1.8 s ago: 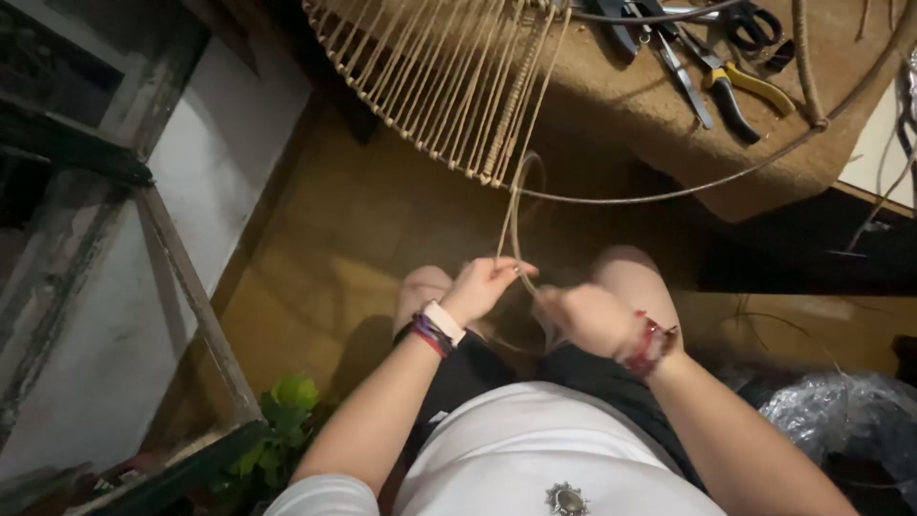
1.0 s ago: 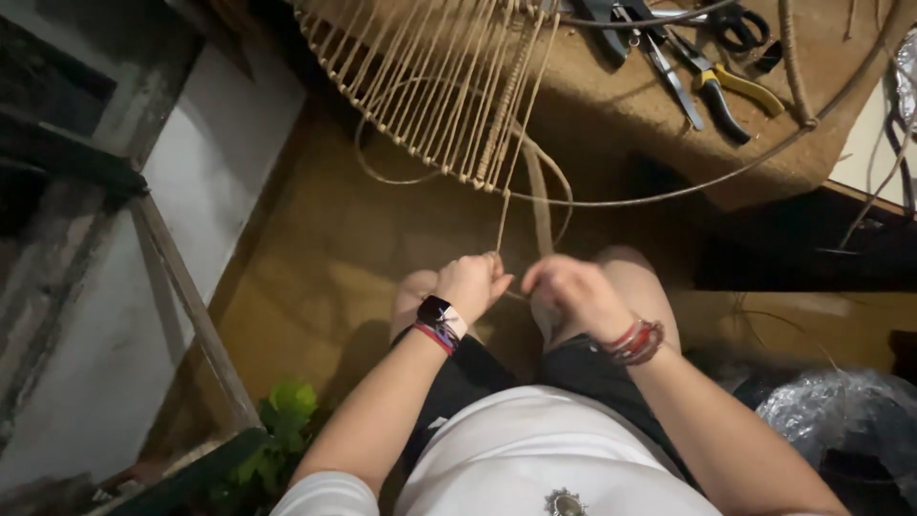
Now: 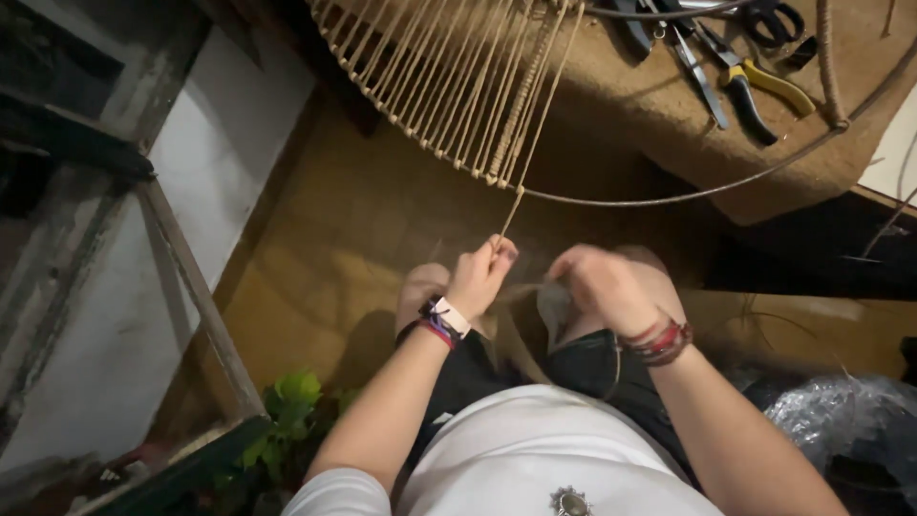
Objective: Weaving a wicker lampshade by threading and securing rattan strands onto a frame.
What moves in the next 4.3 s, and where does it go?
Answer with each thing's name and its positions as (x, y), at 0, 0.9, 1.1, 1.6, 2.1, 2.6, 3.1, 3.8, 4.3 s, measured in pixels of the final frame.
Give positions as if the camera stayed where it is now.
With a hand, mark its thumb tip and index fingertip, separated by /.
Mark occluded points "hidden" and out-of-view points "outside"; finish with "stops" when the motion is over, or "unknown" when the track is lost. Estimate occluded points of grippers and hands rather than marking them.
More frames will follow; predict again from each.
long tan rattan strand: (513, 294) (577, 31) outside (626, 66) (590, 145) (608, 210) (588, 206) (551, 223) (575, 186)
left hand: (508, 255)/(512, 251) (554, 220)/(555, 233) outside (597, 5)/(580, 17) (563, 219)/(563, 229) (568, 223)/(563, 214) (563, 223)/(549, 217) (558, 178)/(587, 201) (551, 193)/(589, 199)
right hand: (566, 262)/(546, 269) outside outside (625, 53)/(605, 60) (621, 10)/(596, 33) (583, 255)/(577, 241) (574, 247)/(555, 230) (576, 271)/(578, 284) (568, 321)/(589, 327)

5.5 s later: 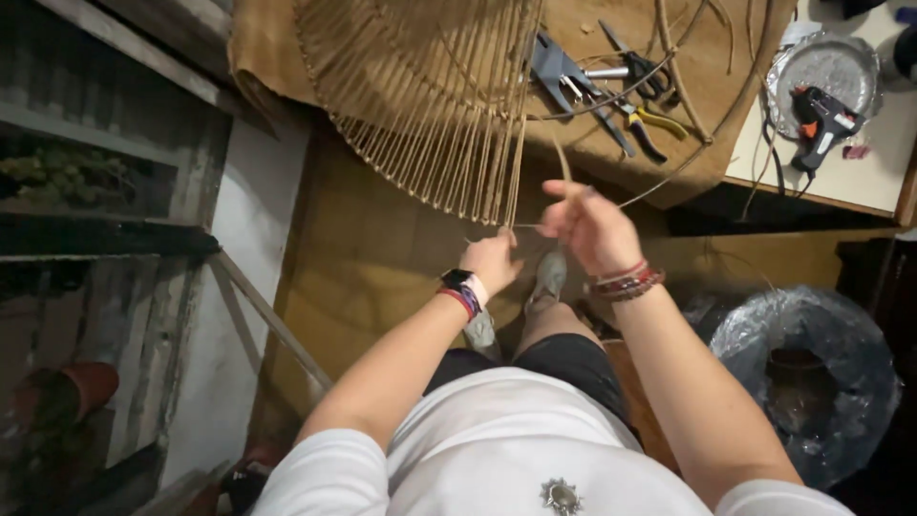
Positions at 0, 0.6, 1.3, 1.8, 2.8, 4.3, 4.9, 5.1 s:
long tan rattan strand: (533, 226) (533, 252) (581, 274) (580, 175) (532, 246) (555, 199) (541, 293) (560, 267)
left hand: (524, 265)/(509, 249) (524, 260)/(524, 257) (533, 277)/(513, 257) (531, 275)/(516, 255) (517, 245)/(526, 249) (513, 236)/(499, 220) (520, 272)/(543, 287) (535, 292)/(521, 299)
right hand: (584, 190)/(547, 180) (550, 276)/(549, 282) (580, 224)/(551, 214) (604, 192)/(572, 182) (570, 162)/(529, 160) (523, 235)/(522, 235) (562, 319)/(571, 323) (553, 296)/(537, 279)

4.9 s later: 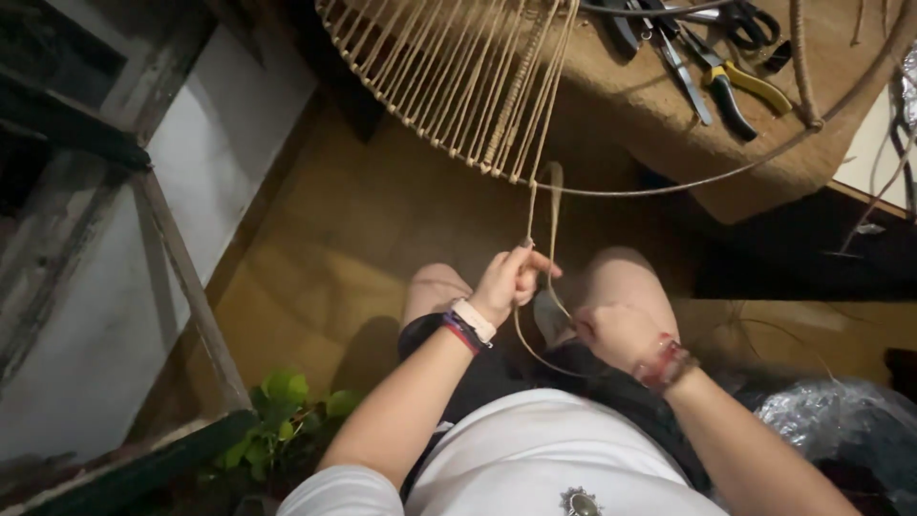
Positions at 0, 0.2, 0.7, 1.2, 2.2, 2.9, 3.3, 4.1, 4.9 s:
long tan rattan strand: (552, 280) (592, 236) (595, 219) (555, 257) (535, 245) (531, 250) (547, 248) (555, 292) (542, 242)
left hand: (529, 241)/(556, 271) (545, 273)/(521, 282) (547, 274)/(512, 278) (538, 272)/(539, 266) (545, 259)/(532, 297) (536, 271)/(551, 274) (530, 273)/(531, 272) (534, 274)/(508, 277) (531, 261)/(542, 257)
right hand: (575, 324)/(586, 334) (575, 272)/(555, 244) (617, 244)/(583, 213) (588, 290)/(561, 277) (571, 314)/(570, 309) (562, 296)/(543, 290) (549, 293)/(534, 279) (613, 256)/(566, 254) (576, 271)/(562, 236)

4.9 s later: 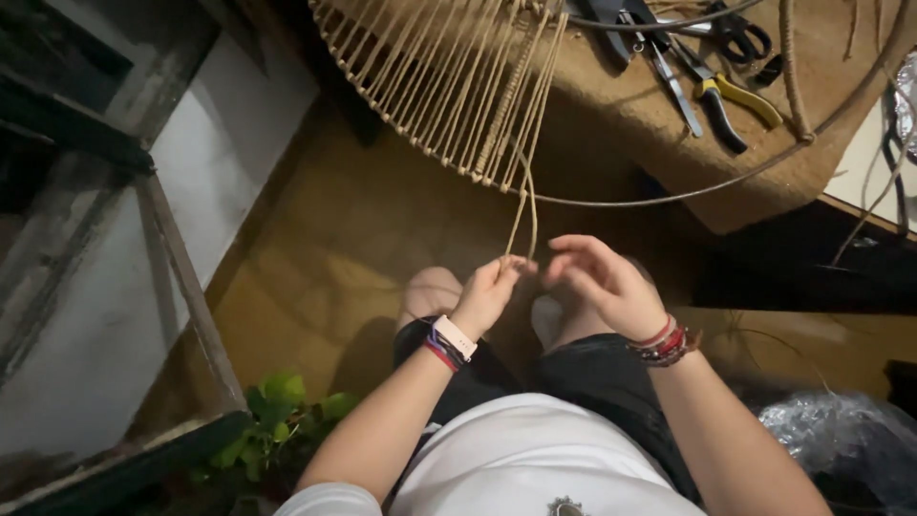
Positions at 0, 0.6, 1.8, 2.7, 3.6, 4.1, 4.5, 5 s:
long tan rattan strand: (532, 247) (539, 242) (556, 242) (529, 179) outside (563, 92) (521, 218) (516, 212)
left hand: (520, 265)/(532, 261) (522, 259)/(517, 299) (528, 229)/(537, 243) (523, 182)/(521, 205) outside (521, 157)/(516, 169) (527, 129)/(550, 157) (522, 122)/(548, 145)
right hand: (561, 275)/(548, 242) (540, 244)/(542, 233) (563, 277)/(559, 263) (584, 188)/(561, 182) outside/(591, 4) outside (556, 294)/(567, 306) (531, 287)/(560, 304)

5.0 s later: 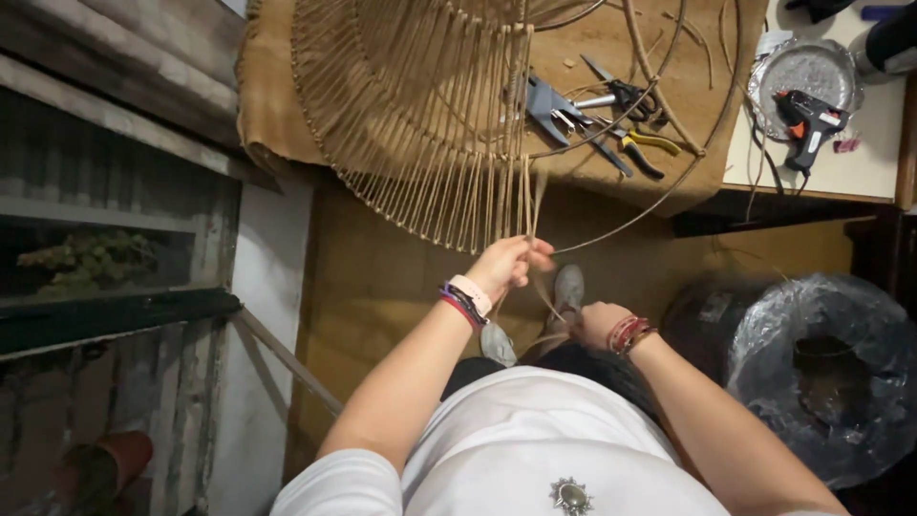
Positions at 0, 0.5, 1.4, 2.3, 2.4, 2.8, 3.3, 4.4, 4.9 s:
long tan rattan strand: (542, 291) (535, 299) (531, 294) (539, 245) (560, 237) (588, 239) (586, 268) (550, 197) (576, 212)
left hand: (529, 242)/(548, 249) (531, 251)/(544, 254) (535, 249)/(541, 256) (529, 252)/(536, 258) (531, 264)/(518, 260) (536, 265)/(524, 263) (537, 277)/(518, 254) (525, 260)/(518, 220) (521, 256)/(524, 215)
right hand: (565, 330)/(584, 332) (578, 321)/(588, 322) (577, 308)/(585, 311) (558, 288)/(551, 288) (579, 226)/(551, 219) (582, 251)/(556, 233) (597, 208)/(560, 197) (583, 223)/(575, 229) (561, 181)/(559, 179)

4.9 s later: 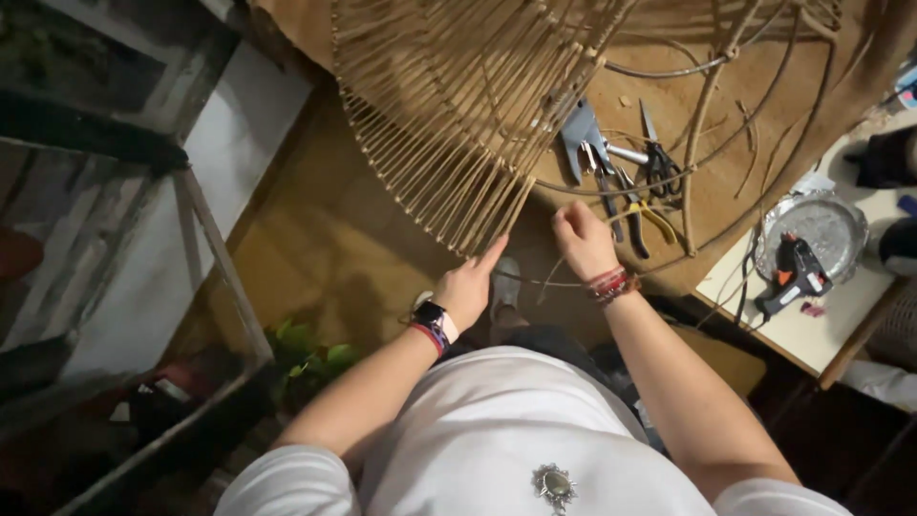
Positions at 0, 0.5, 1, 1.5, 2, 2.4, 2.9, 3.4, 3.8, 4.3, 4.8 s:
long tan rattan strand: (556, 258) (559, 171) (662, 12) (628, 96) (613, 206) (580, 249) (604, 183) (530, 249) (536, 241) (581, 223) (591, 236)
left hand: (483, 273)/(506, 237) (560, 205)/(557, 192) (642, 59)/(634, 25) (636, 59)/(635, 63) (530, 214)/(535, 215) (540, 238)/(531, 207) (539, 229)/(534, 206) (545, 216)/(563, 231) (545, 207)/(559, 220) (544, 208)/(563, 229) (534, 200)/(543, 220)
right hand: (559, 220)/(558, 215) (543, 137)/(545, 151) outside (640, 119)/(634, 92) (664, 145)/(625, 161) (590, 208)/(573, 185) (626, 211)/(591, 188) (525, 299)/(532, 303) (529, 294)/(529, 295) (570, 261)/(565, 273) (542, 279)/(558, 245)

